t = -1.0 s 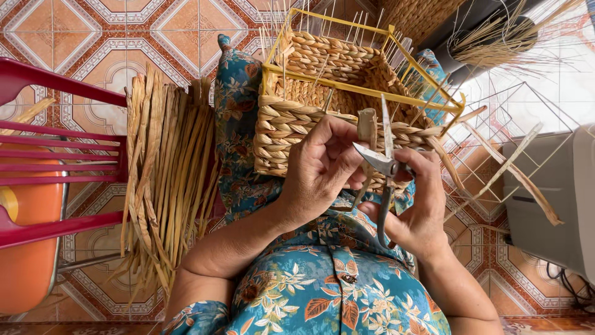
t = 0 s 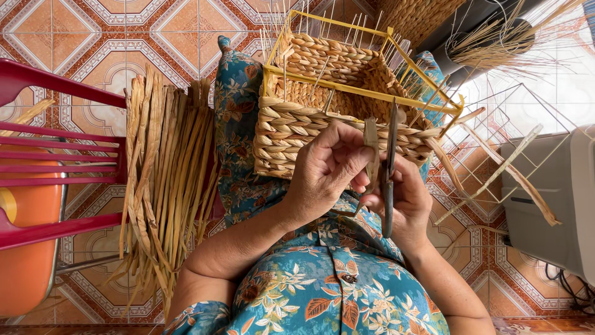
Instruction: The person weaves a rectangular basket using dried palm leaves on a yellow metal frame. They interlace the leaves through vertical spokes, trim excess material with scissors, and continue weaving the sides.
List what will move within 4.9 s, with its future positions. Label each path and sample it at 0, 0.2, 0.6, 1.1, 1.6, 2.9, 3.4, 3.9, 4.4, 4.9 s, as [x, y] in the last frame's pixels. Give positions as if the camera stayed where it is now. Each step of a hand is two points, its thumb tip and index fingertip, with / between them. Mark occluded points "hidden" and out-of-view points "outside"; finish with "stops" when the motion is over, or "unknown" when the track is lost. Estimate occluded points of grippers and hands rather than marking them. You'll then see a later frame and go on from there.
metal scissors: [390, 172] [399, 167] [398, 171] [387, 177] [386, 177] [484, 150] [480, 136] stops
dried palm leaf strip: [371, 158] [385, 169] [374, 166] [376, 174] [376, 174] [347, 149] [451, 201] [448, 173] [419, 163] [439, 141]
left hand: [367, 155]/[366, 147] [368, 164]/[383, 150] [369, 153]/[368, 142] [372, 156]/[369, 145] [375, 160]/[371, 152] [332, 139]/[342, 123] [435, 210]/[452, 194] [332, 169]/[330, 163] [292, 140]/[283, 120] [289, 153]/[271, 123]
right hand: [361, 200]/[382, 157] [378, 207]/[372, 169] [378, 206]/[382, 156] [373, 216]/[377, 158] [373, 216]/[366, 173] [471, 153]/[488, 149] [480, 198]/[473, 186] [572, 198]/[559, 202] [412, 166]/[415, 162] [439, 147]/[444, 151]

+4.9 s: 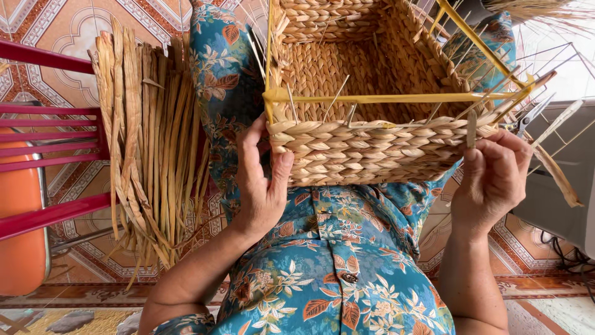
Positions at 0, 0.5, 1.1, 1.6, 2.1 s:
dried palm leaf strip: [471, 135] [472, 138] [473, 145] [385, 115] [379, 115]
left hand: [289, 152]/[267, 114] [321, 124]/[328, 113] [349, 104]/[341, 101] [339, 104]/[339, 89] [334, 97]/[341, 83]
right hand: [471, 144]/[475, 147] [466, 148]/[471, 150] [480, 156]/[484, 151] [412, 122]/[419, 116] [402, 116]/[406, 110]

